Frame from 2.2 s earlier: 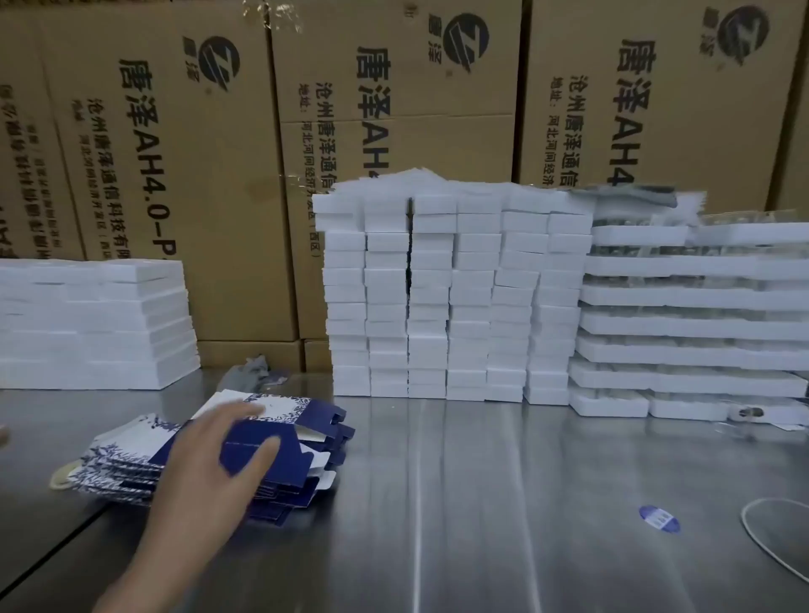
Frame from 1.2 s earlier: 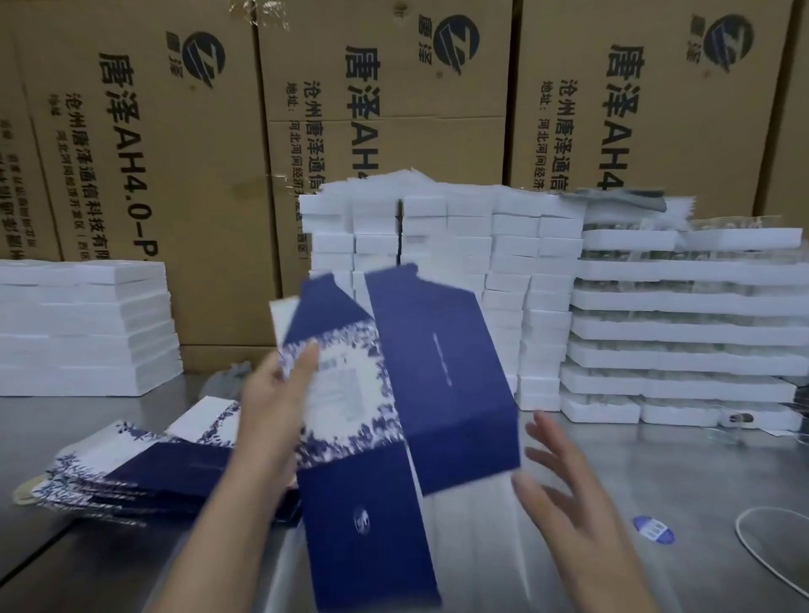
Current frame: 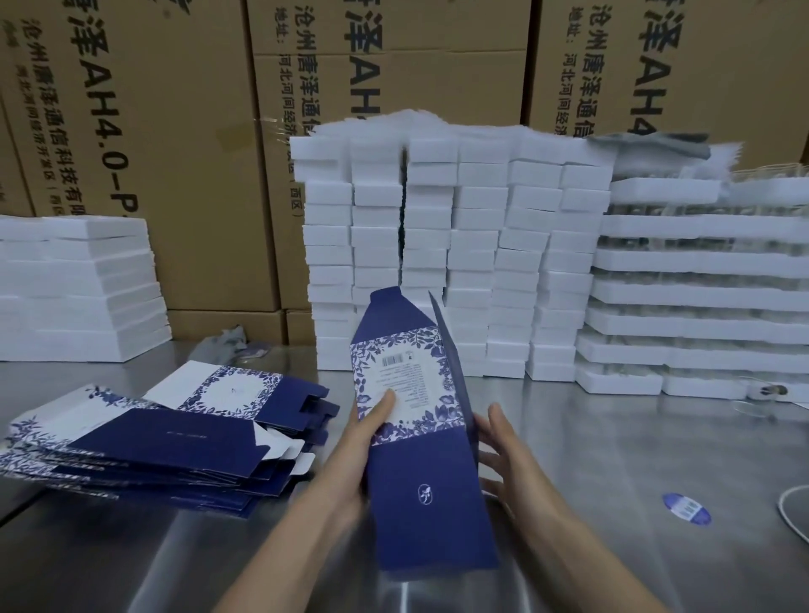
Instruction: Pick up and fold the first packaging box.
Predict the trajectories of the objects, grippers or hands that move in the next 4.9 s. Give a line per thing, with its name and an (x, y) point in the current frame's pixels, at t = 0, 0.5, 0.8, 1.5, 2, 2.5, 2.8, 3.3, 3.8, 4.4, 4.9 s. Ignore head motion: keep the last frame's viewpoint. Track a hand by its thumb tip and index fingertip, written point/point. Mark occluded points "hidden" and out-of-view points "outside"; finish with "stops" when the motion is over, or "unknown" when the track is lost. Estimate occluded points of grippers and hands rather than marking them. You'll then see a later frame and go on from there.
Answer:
blue and white floral packaging box: (415, 423) (436, 419) (424, 412) (437, 404) (437, 403) (444, 428) (455, 462) (463, 485) (457, 463) (456, 506) (463, 517)
left hand: (395, 391)/(403, 390) (397, 376)/(357, 339) (391, 391)/(324, 340) (371, 404)/(337, 355) (364, 396)/(358, 379) (351, 397)/(365, 403) (366, 417)/(382, 431) (375, 424)/(395, 444) (368, 422)/(388, 436) (372, 427)/(387, 439) (364, 424)/(379, 437)
right hand: (492, 401)/(456, 408) (464, 412)/(445, 405) (464, 410)/(451, 405) (479, 403)/(477, 388) (481, 400)/(479, 387) (514, 394)/(490, 409) (514, 432)/(496, 442) (521, 428)/(498, 440) (513, 431)/(493, 443) (516, 437)/(495, 449) (519, 440)/(502, 446)

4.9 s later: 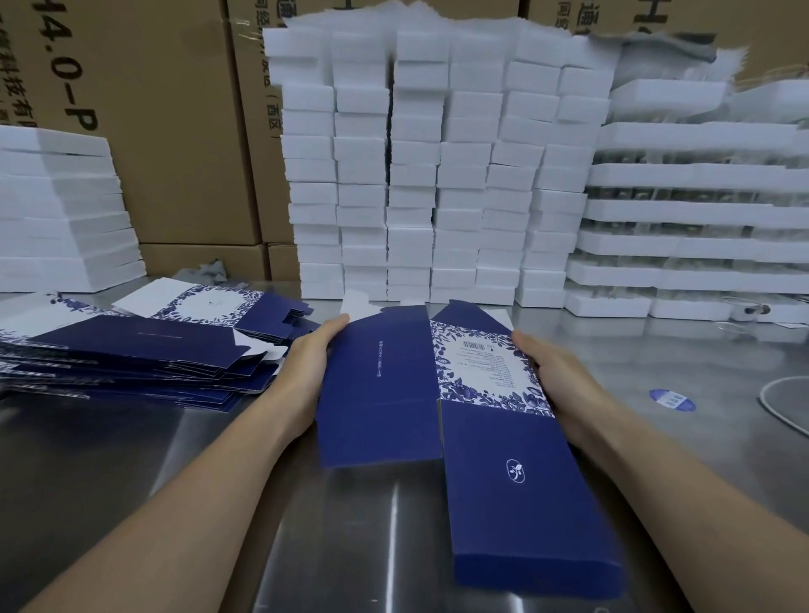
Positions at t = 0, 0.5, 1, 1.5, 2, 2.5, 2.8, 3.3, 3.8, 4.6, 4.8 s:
blue and white floral packaging box: (451, 411) (456, 378) (442, 372) (426, 323) (422, 271) (410, 285) (404, 294) (486, 251) (398, 271) (442, 288) (444, 293)
left hand: (350, 322)/(366, 338) (348, 318)/(366, 331) (351, 324)/(367, 335) (335, 306)/(350, 307) (363, 283)/(327, 246) (378, 305)/(345, 267) (366, 300)/(351, 276) (465, 378)/(460, 296) (412, 324)/(368, 235) (432, 303)/(370, 221) (430, 315)/(407, 244)
right hand: (509, 337)/(491, 346) (509, 330)/(487, 339) (507, 327)/(487, 337) (503, 334)/(495, 316) (509, 305)/(508, 279) (458, 321)/(471, 274) (466, 322)/(476, 283) (481, 294)/(484, 243) (421, 328)/(446, 252) (480, 311)/(505, 220) (473, 317)/(482, 252)

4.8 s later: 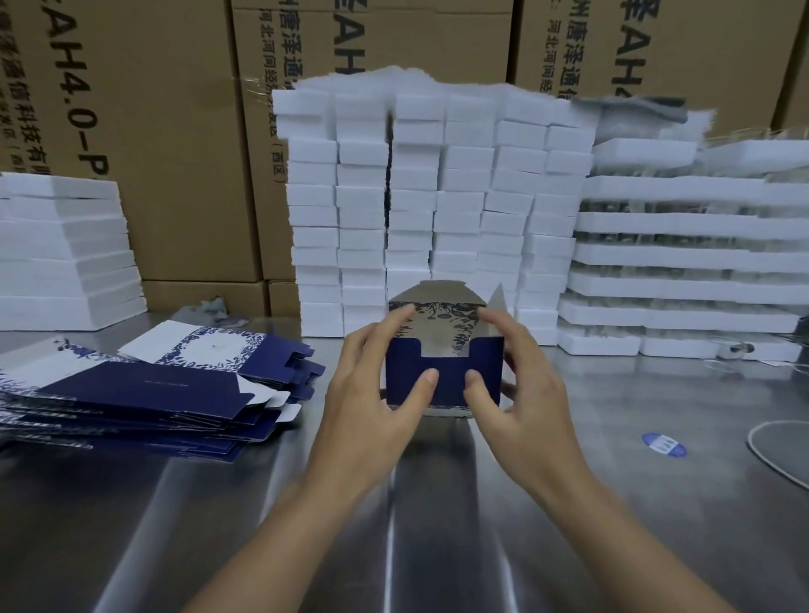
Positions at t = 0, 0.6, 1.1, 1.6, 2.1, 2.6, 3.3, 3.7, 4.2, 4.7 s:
blue and white floral packaging box: (444, 351) (434, 343) (446, 351) (449, 337) (436, 335) (432, 330) (436, 325) (423, 336) (437, 332) (438, 333)
left hand: (431, 371)/(409, 306) (398, 354)/(353, 300) (405, 363)/(384, 323) (418, 374)/(423, 405) (416, 380)/(411, 410) (421, 380)/(410, 412) (410, 397)/(407, 413) (399, 393)/(399, 412) (384, 390)/(391, 402) (410, 391)/(421, 413)
right hand: (472, 373)/(479, 313) (469, 354)/(477, 363) (461, 379)/(458, 413) (465, 363)/(470, 398) (441, 387)/(454, 408) (439, 395)/(446, 412) (445, 397)/(442, 412) (449, 401)/(453, 411) (464, 398)/(467, 407) (457, 394)/(459, 405)

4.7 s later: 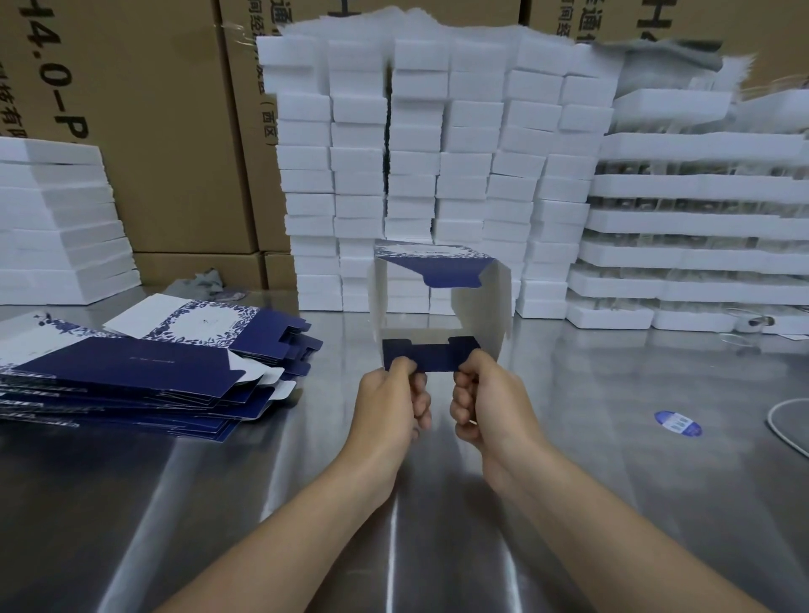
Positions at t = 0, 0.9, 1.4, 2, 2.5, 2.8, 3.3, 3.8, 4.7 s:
blue and white floral packaging box: (439, 306) (422, 311) (424, 319) (406, 313) (429, 311) (457, 314) (445, 311) (484, 296) (484, 280)
left hand: (409, 368)/(420, 392) (426, 383)/(439, 413) (392, 375)/(402, 393) (378, 351)/(394, 380) (403, 361)/(400, 383) (415, 362)/(405, 382) (385, 335)/(392, 362) (435, 367)/(435, 393) (425, 374)/(433, 391)
right hand: (459, 372)/(461, 383) (438, 384)/(440, 402) (455, 378)/(454, 397) (452, 328)/(467, 381) (500, 311)/(490, 367) (517, 313)/(477, 372) (449, 336)/(466, 391) (470, 336)/(483, 385) (444, 368)/(442, 394)

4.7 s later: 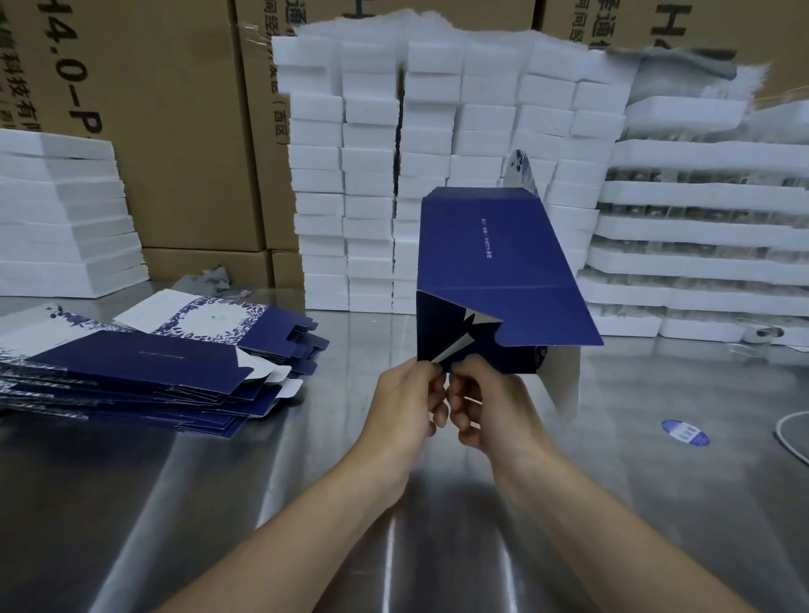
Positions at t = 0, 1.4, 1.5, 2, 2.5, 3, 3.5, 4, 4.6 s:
blue and white floral packaging box: (496, 284) (464, 295) (467, 293) (459, 307) (463, 312) (432, 344) (450, 337) (439, 313) (454, 312)
left hand: (433, 376)/(442, 394) (437, 371)/(425, 398) (443, 369)/(430, 401) (441, 371)/(428, 398) (438, 382)/(425, 397) (415, 367)/(373, 310) (395, 364)/(387, 316) (432, 355)/(405, 329) (412, 314)/(407, 323)
right hand: (453, 371)/(451, 397) (468, 377)/(472, 394) (466, 379)/(472, 394) (484, 371)/(486, 390) (480, 362)/(477, 390) (478, 357)/(478, 391) (506, 346)/(513, 310) (442, 369)/(440, 366) (467, 344)/(459, 357)

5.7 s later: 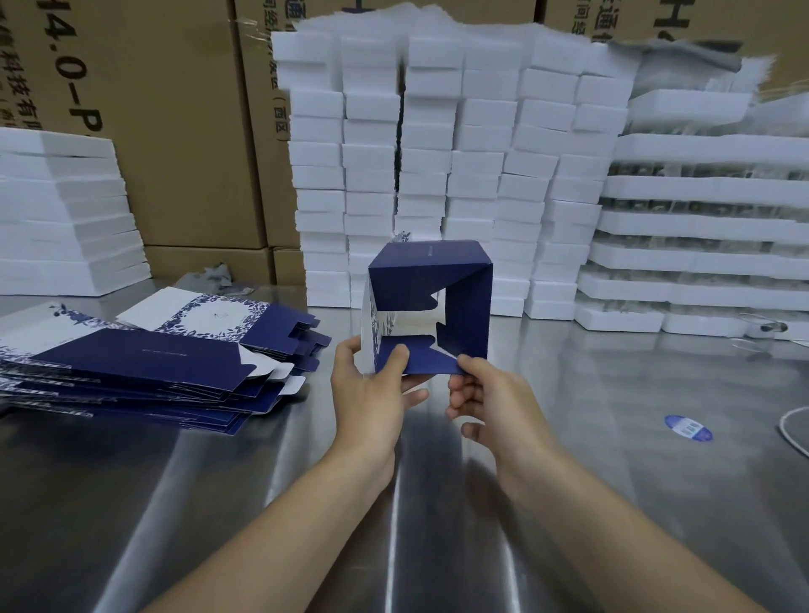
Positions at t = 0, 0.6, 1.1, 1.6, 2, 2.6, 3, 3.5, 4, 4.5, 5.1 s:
blue and white floral packaging box: (430, 306) (432, 302) (442, 304) (475, 308) (449, 298) (467, 297) (464, 301) (449, 298) (439, 286) (471, 298) (470, 348)
left hand: (401, 347)/(380, 333) (446, 367)/(455, 385) (404, 356)/(406, 380) (425, 358)/(424, 385) (441, 370)/(450, 401) (431, 365)/(434, 386) (429, 363)/(440, 387) (408, 366)/(413, 385) (410, 360)/(420, 386) (470, 383)/(462, 391) (463, 388)/(431, 315)
right hand: (457, 361)/(449, 389) (456, 356)/(450, 387) (469, 346)/(465, 378) (462, 369)/(454, 384) (450, 379)/(443, 398) (463, 375)/(461, 390) (469, 371)/(471, 386) (479, 370)/(470, 384) (480, 371)/(469, 385) (509, 340)/(492, 371) (503, 332)/(535, 388)

